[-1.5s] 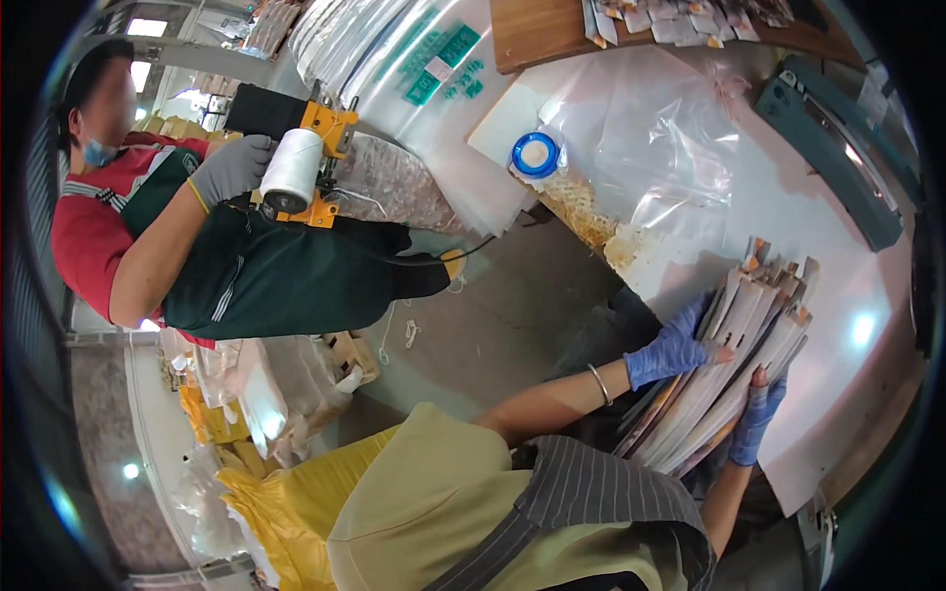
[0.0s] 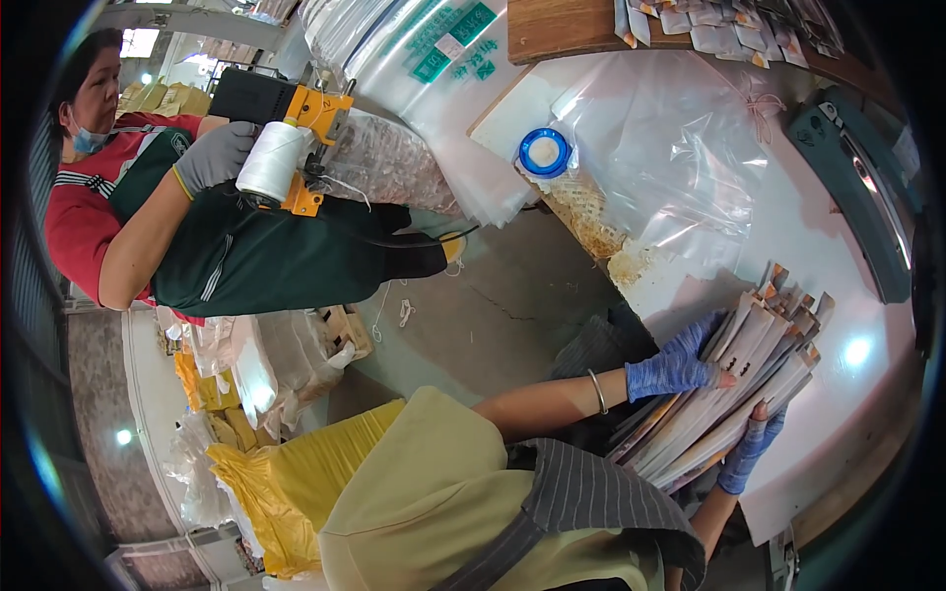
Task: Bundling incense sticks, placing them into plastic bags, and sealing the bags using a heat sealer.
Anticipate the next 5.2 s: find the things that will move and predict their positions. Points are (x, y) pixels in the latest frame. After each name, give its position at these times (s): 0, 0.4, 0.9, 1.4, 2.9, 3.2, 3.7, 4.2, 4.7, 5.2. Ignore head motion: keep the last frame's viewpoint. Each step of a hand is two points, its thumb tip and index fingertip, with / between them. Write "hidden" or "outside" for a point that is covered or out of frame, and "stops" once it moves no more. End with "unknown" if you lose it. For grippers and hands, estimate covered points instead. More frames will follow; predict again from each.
bundle of packaged incense sticks: (724, 392) (727, 389) (725, 389) (725, 387) (728, 383) (728, 382) (724, 386) (744, 371) (845, 360) (844, 397)
left hand: (734, 384)/(737, 308) (735, 383)/(738, 308) (735, 382)/(740, 309) (735, 381)/(741, 313) (737, 380)/(745, 311) (738, 379)/(745, 311) (737, 395)/(742, 319) (770, 393)/(781, 306) (792, 440)/(891, 269) (812, 448)/(904, 264)
right hand: (764, 406)/(777, 381) (766, 404)/(778, 379) (767, 403)/(779, 380) (767, 403)/(779, 378) (767, 400)/(777, 373) (768, 398)/(778, 374) (764, 404)/(777, 378) (780, 376)/(772, 362) (805, 391)/(867, 350) unknown

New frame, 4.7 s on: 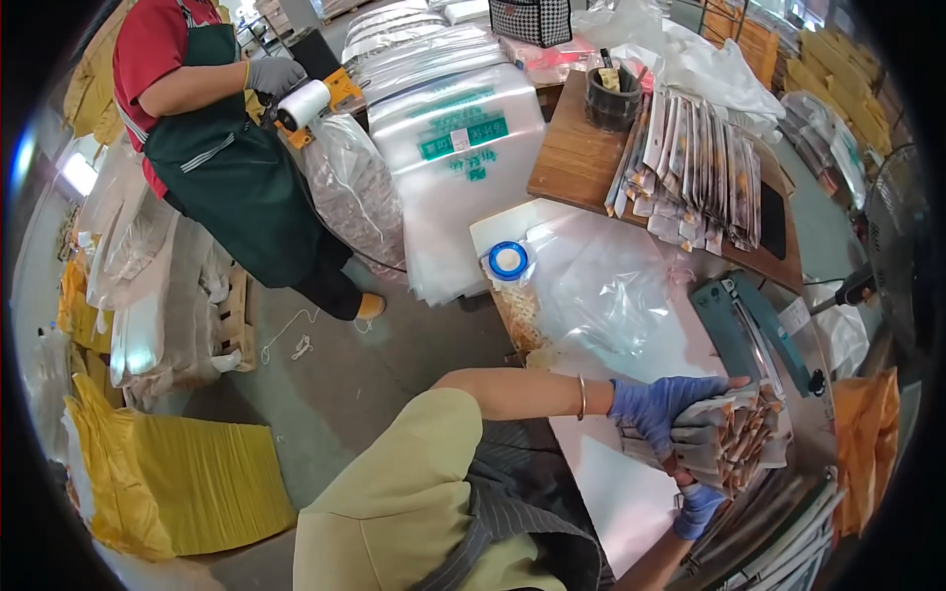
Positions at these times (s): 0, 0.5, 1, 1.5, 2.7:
bundle of packaged incense sticks: (707, 436) (706, 445) (709, 441) (711, 441) (622, 506)
left hand: (667, 473)/(745, 373) (684, 479)/(756, 369) (695, 470)/(751, 408) (700, 466)/(750, 413) (649, 477)/(653, 473)
right hand: (672, 467)/(728, 438) (702, 484)/(768, 423) (717, 469)/(766, 428) (719, 467)/(767, 429) (690, 450)/(694, 404)

